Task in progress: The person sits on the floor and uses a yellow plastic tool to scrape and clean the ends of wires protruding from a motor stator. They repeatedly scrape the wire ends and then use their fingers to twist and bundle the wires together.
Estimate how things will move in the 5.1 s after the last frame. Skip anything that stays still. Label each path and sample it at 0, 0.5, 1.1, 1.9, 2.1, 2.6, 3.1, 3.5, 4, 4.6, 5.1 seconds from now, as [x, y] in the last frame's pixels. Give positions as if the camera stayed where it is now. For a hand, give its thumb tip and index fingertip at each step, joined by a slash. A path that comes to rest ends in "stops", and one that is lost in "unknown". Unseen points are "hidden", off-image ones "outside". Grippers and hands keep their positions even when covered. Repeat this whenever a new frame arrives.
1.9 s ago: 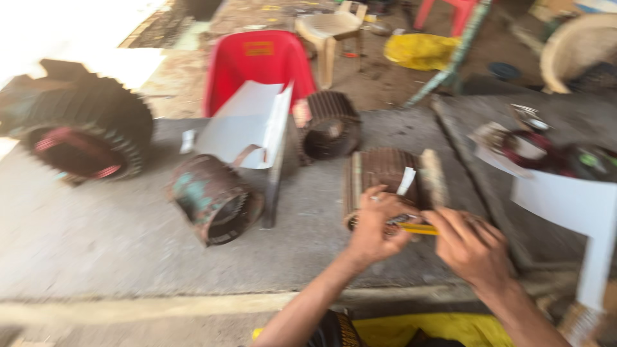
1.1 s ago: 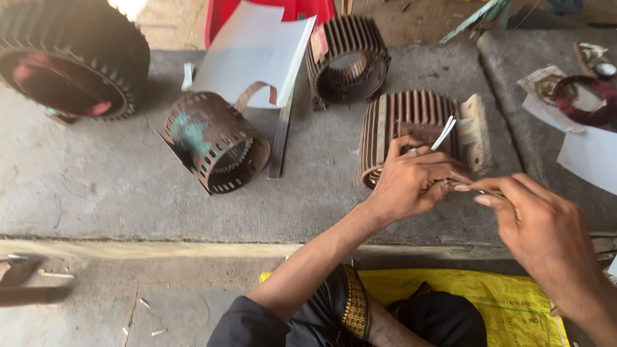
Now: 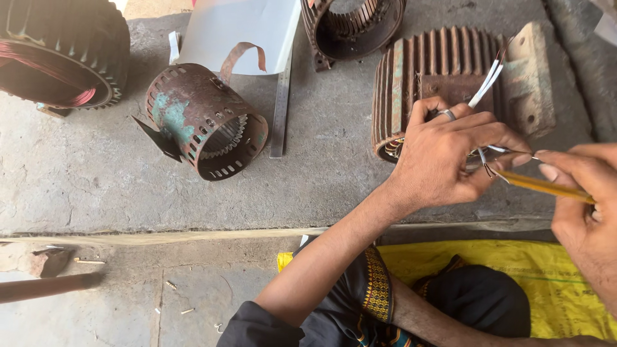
yellow plastic scraper tool: [545, 187] [530, 178] [552, 144] [522, 156] [553, 145] [518, 153] [576, 168] [552, 134] [508, 148] outside [576, 164]
bundle of stator lead wires: [496, 153] [491, 146] [481, 137] [475, 143] [478, 146] [474, 143] [479, 136] [475, 140] [468, 138] [468, 143] [478, 139]
left hand: [503, 164]/[515, 147] [494, 156]/[511, 143] [513, 146]/[507, 140] [510, 155]/[500, 149] [511, 156]/[498, 151] [502, 154]/[493, 149] [508, 149]/[492, 146] [506, 149]/[491, 146] [497, 148]/[491, 145] [493, 138]/[484, 138] [502, 147]/[498, 139]
right hand: [561, 175]/[550, 161] [571, 189]/[551, 156] [524, 166]/[547, 125] [568, 152]/[532, 121] [562, 141]/[524, 147] [540, 149]/[519, 125] [614, 166]/[571, 140] [545, 148]/[519, 145] [543, 142]/[515, 120] outside [527, 157]/[520, 143]

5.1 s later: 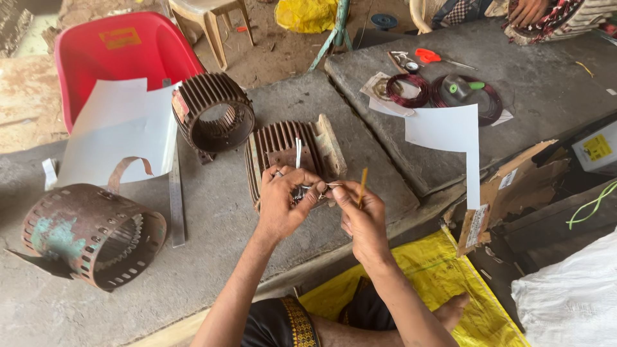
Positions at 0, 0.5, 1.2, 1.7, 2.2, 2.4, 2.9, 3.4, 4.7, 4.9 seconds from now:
yellow plastic scraper tool: [362, 187] [366, 175] [360, 197] [369, 184] [359, 215] [357, 216] [337, 213] [340, 179] [348, 194] [362, 198]
bundle of stator lead wires: [310, 189] [309, 191] [306, 192] [315, 192] [322, 195] [325, 191] [309, 190] [316, 193] [317, 191] [323, 193]
left hand: [324, 189]/[321, 186] [324, 192]/[322, 189] [326, 194]/[322, 189] [328, 197]/[329, 190] [339, 201]/[338, 193] [335, 198]/[334, 188] [317, 193]/[321, 181] [334, 194]/[331, 188] [330, 193]/[328, 188] [337, 196]/[334, 192]
right hand: [338, 191]/[334, 184] [339, 186]/[336, 187] [350, 195]/[347, 186] [347, 191]/[344, 198] [360, 202]/[358, 199] [362, 200]/[360, 192] [344, 219]/[338, 217] [341, 184]/[330, 181] [351, 185]/[340, 189] [370, 193]/[360, 190]

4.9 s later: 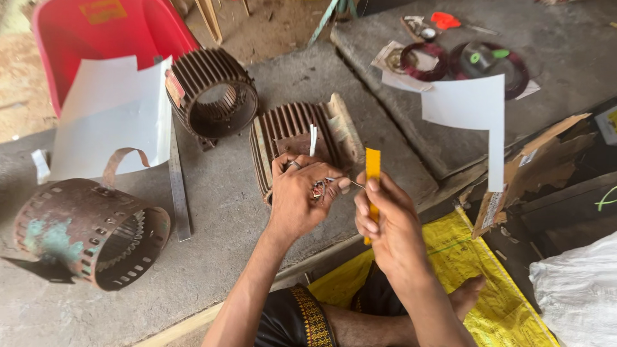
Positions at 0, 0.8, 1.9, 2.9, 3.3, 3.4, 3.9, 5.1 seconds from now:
yellow plastic scraper tool: [372, 188] [367, 205] [384, 196] [350, 193] [474, 212] [520, 219] [341, 156] [354, 185]
right hand: [383, 183]/[370, 179] [367, 176]/[364, 174] [365, 188]/[357, 192] [357, 183]/[344, 171] [456, 185]/[467, 168] [551, 177]/[576, 167] [355, 165]/[343, 158] [380, 163]/[354, 147]

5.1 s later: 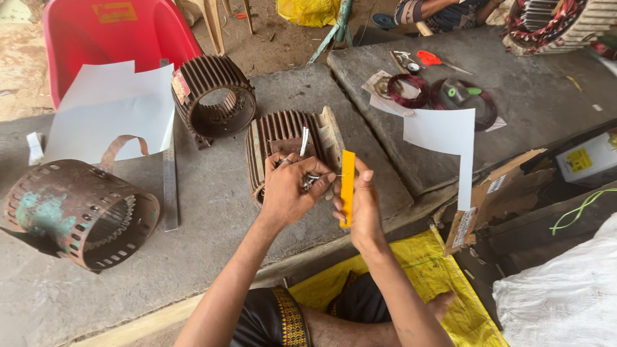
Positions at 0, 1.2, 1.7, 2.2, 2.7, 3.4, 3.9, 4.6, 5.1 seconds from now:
yellow plastic scraper tool: [347, 188] [349, 168] [348, 170] [457, 173] [337, 157] [368, 207] [342, 188] [378, 211] [411, 138]
bundle of stator lead wires: [315, 178] [324, 181] [325, 180] [327, 181] [320, 177] [324, 167] [324, 169] [324, 169] [330, 171]
left hand: [333, 178]/[327, 176] [329, 184]/[330, 175] [340, 178]/[332, 173] [337, 173]/[330, 173] [333, 174]/[327, 174] [332, 164]/[325, 162] [328, 170]/[324, 160] [333, 162]/[328, 159] [336, 166]/[329, 169]
right hand: [372, 168]/[348, 154] [347, 171]/[338, 170] [351, 169]/[342, 183] [446, 182]/[431, 191] [349, 162]/[338, 163] [385, 181]/[361, 192] [348, 158]/[331, 176] [378, 203]/[371, 198] [401, 148]/[400, 155]

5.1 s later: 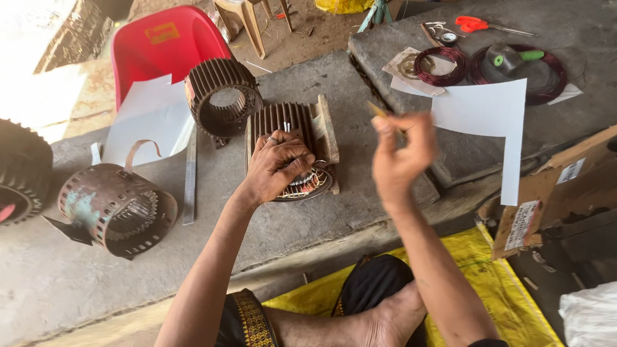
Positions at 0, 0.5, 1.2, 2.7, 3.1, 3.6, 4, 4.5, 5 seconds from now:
yellow plastic scraper tool: [382, 116] [317, 198] [310, 191] [342, 179] [345, 214] [361, 200] [344, 180] [391, 145] [324, 171]
left hand: [312, 160]/[310, 164] [315, 174]/[315, 169] [314, 180]/[312, 171] [313, 173]/[314, 166] [321, 177]/[314, 168] [322, 176]/[316, 168] [323, 180]/[320, 169] [312, 175]/[321, 164] [309, 176]/[324, 160]
right hand: [373, 128]/[372, 136] [338, 174]/[337, 185] [332, 166]/[330, 174] [325, 171]/[327, 166] [344, 180]/[343, 177] [354, 200]/[358, 188] [339, 198]/[343, 183] [371, 170]/[375, 166] [339, 173]/[341, 174]

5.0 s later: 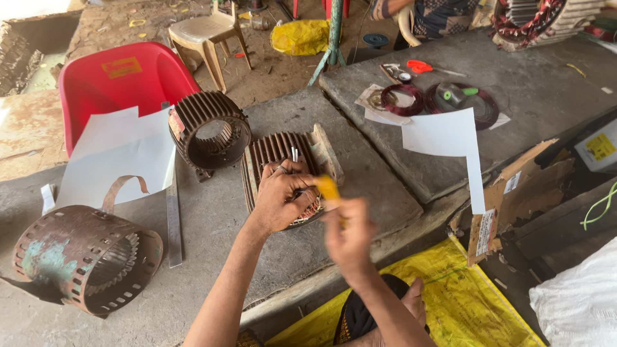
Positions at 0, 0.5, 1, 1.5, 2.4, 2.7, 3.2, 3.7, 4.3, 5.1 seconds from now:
yellow plastic scraper tool: [329, 192] [333, 198] [317, 188] [319, 186] [315, 196] [319, 195] [351, 190] [321, 199] [325, 185] [355, 188]
bundle of stator lead wires: [305, 190] [320, 188] [313, 190] [309, 192] [312, 189] [310, 191] [305, 194] [312, 190] stops
left hand: [314, 197]/[329, 181] [309, 198]/[330, 179] [312, 193]/[327, 182] [309, 196]/[326, 182] [307, 189]/[325, 178] [305, 192]/[326, 178] [312, 197]/[324, 189] [308, 193]/[315, 186] [308, 179]/[322, 180] [300, 179]/[325, 179]
right hand: [343, 194]/[345, 195] [340, 194]/[343, 197] [332, 192]/[336, 194] [345, 181]/[345, 183] [325, 202]/[327, 208] [326, 210]/[334, 210] [350, 204]/[347, 190] [330, 204]/[332, 201] [333, 197]/[339, 197] [352, 203]/[355, 197]

